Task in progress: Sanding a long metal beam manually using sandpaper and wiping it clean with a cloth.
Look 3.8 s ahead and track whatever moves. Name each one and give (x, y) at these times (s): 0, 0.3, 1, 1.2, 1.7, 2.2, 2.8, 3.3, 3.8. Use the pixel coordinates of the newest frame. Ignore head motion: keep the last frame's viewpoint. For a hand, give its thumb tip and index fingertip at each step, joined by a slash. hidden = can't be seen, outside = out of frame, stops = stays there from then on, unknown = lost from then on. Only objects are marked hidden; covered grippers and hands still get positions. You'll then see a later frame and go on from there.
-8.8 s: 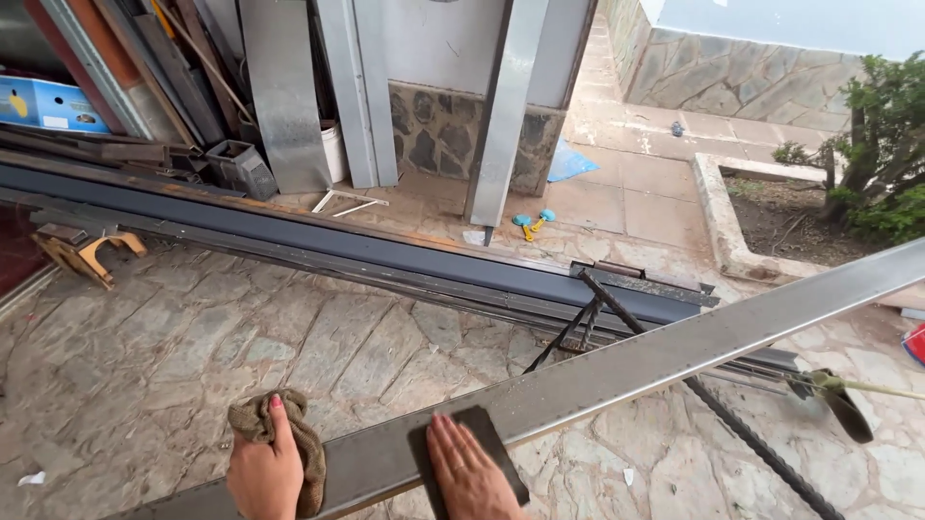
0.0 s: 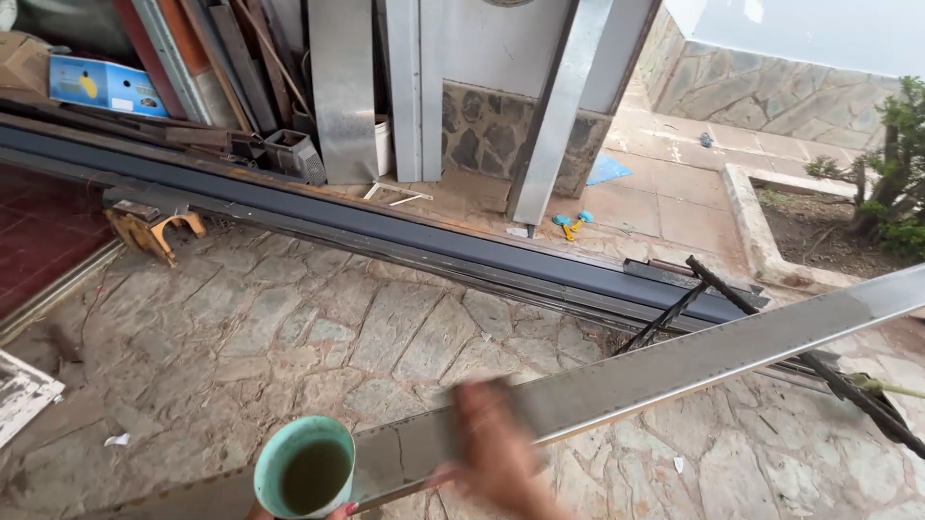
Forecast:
dark sandpaper sheet: (486, 423) (548, 414) (574, 432) (578, 401) (470, 440) (599, 399) (577, 370) (311, 439) (339, 455)
mint green plastic cup: hidden (314, 473) (312, 480) (313, 470) (312, 469) (322, 467) (319, 465) (314, 471) (334, 460)
right hand: (430, 478)/(460, 379) (506, 451)/(519, 385) (520, 445)/(517, 384) (499, 428)/(554, 354) (406, 492)/(443, 391) (558, 450)/(583, 368) (627, 358)/(601, 344) (334, 377)/(306, 410) (328, 442)/(317, 435)

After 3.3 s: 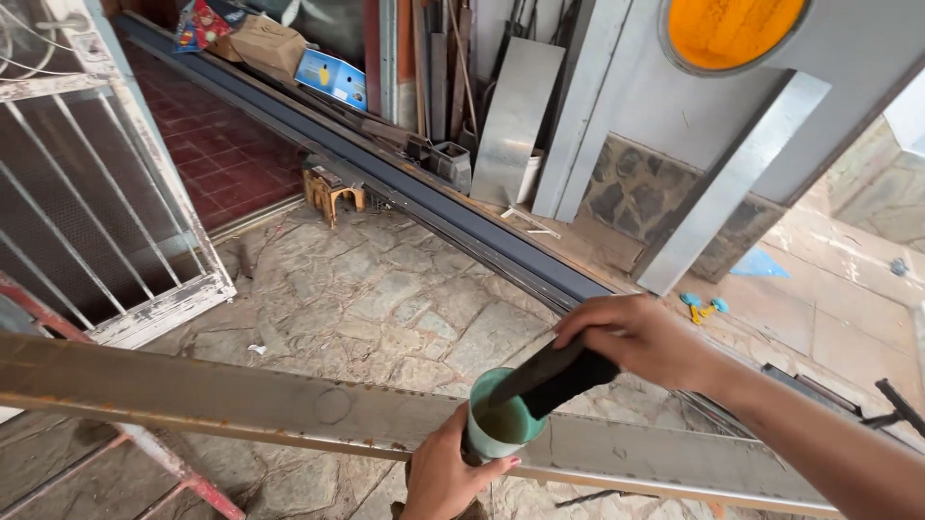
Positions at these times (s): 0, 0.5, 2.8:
dark sandpaper sheet: (556, 376) (538, 407) (788, 499)
brown cloth rag: (441, 506) (424, 484) (631, 442)
left hand: (519, 457)/(484, 414) (527, 454)/(489, 398) (628, 415)/(619, 404)
right hand: (589, 334)/(560, 351) (536, 392)/(519, 384) (725, 509)/(757, 453)

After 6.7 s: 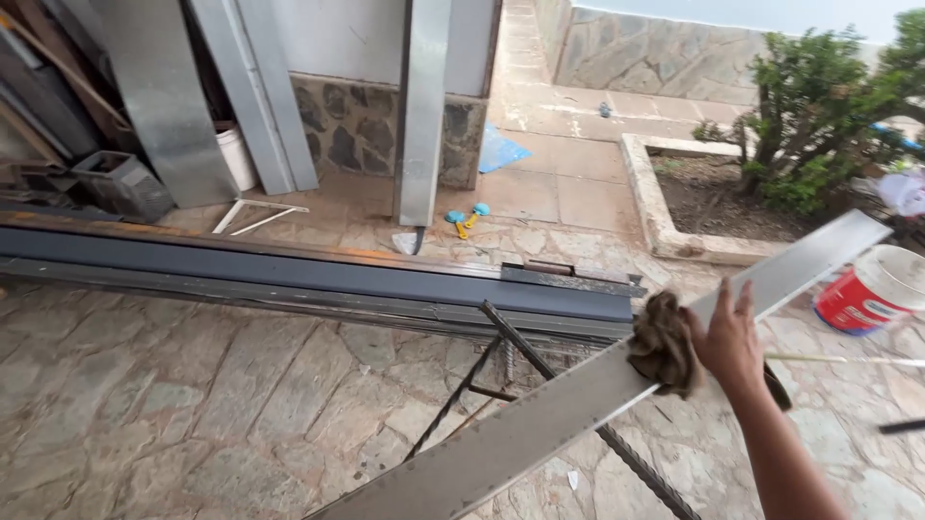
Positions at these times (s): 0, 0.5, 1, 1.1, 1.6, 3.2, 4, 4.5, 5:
dark sandpaper sheet: hidden hidden outside outside outside outside outside outside (389, 510)
brown cloth rag: (663, 344) (586, 390) outside (493, 463) outside outside outside outside outside
right hand: (680, 307)/(721, 277) (580, 408)/(585, 371) outside/(376, 479) (489, 463)/(472, 430) outside/(414, 501) outside outside outside outside

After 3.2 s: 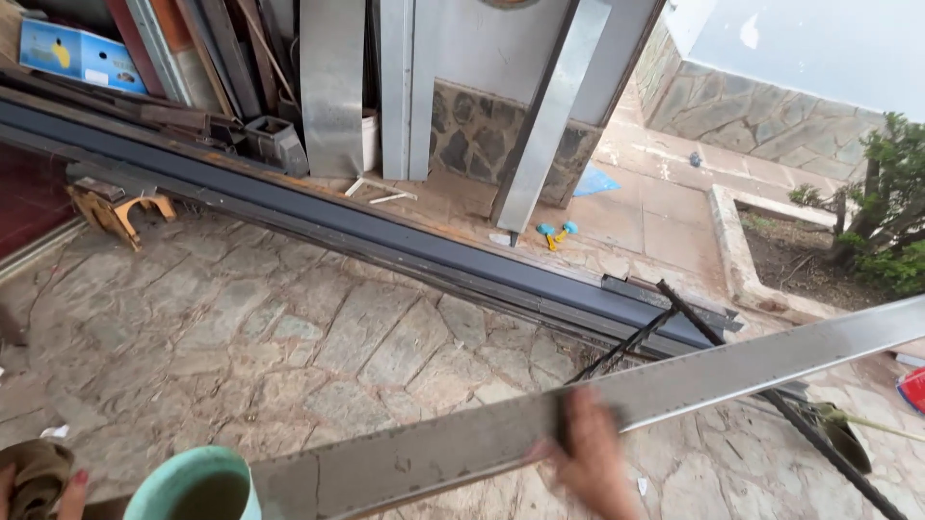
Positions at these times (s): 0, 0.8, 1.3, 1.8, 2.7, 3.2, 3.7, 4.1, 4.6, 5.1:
dark sandpaper sheet: (590, 422) (540, 458) (619, 427) (584, 405) (485, 468) (496, 455) (469, 418) (456, 431) (403, 470) (465, 473)
brown cloth rag: (38, 477) (23, 496) (29, 490) (32, 490) (6, 515) outside outside outside outside outside
left hand: (87, 464)/(25, 454) (41, 469)/(3, 478) (25, 473)/(4, 464) (40, 464)/(15, 458) (26, 482)/(8, 495) (11, 494)/outside (30, 488)/(8, 484) stops
right hand: (529, 437)/(575, 383) (527, 480)/(535, 410) (563, 434)/(598, 379) (540, 427)/(570, 365) (419, 517)/(461, 410) (407, 513)/(451, 419) (367, 486)/(418, 392) (357, 499)/(401, 403) outside/(359, 444) (428, 515)/(434, 433)

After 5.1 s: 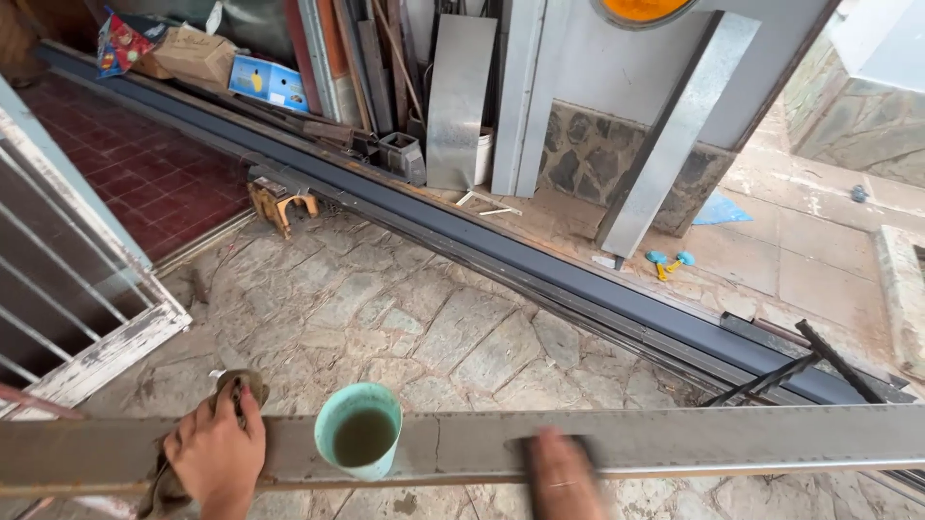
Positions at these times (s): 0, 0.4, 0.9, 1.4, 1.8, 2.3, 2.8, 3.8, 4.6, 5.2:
dark sandpaper sheet: (559, 477) (580, 475) (652, 449) (577, 428) (558, 436) (564, 486) (634, 477) (564, 461) (582, 469) (675, 459)
right hand: (530, 497)/(544, 422) (548, 492)/(567, 421) (570, 454)/(617, 399) (523, 446)/(551, 391) (489, 480)/(540, 397) (542, 503)/(556, 433) (582, 480)/(614, 424) (513, 474)/(540, 416) (523, 483)/(567, 412) (585, 457)/(644, 398)

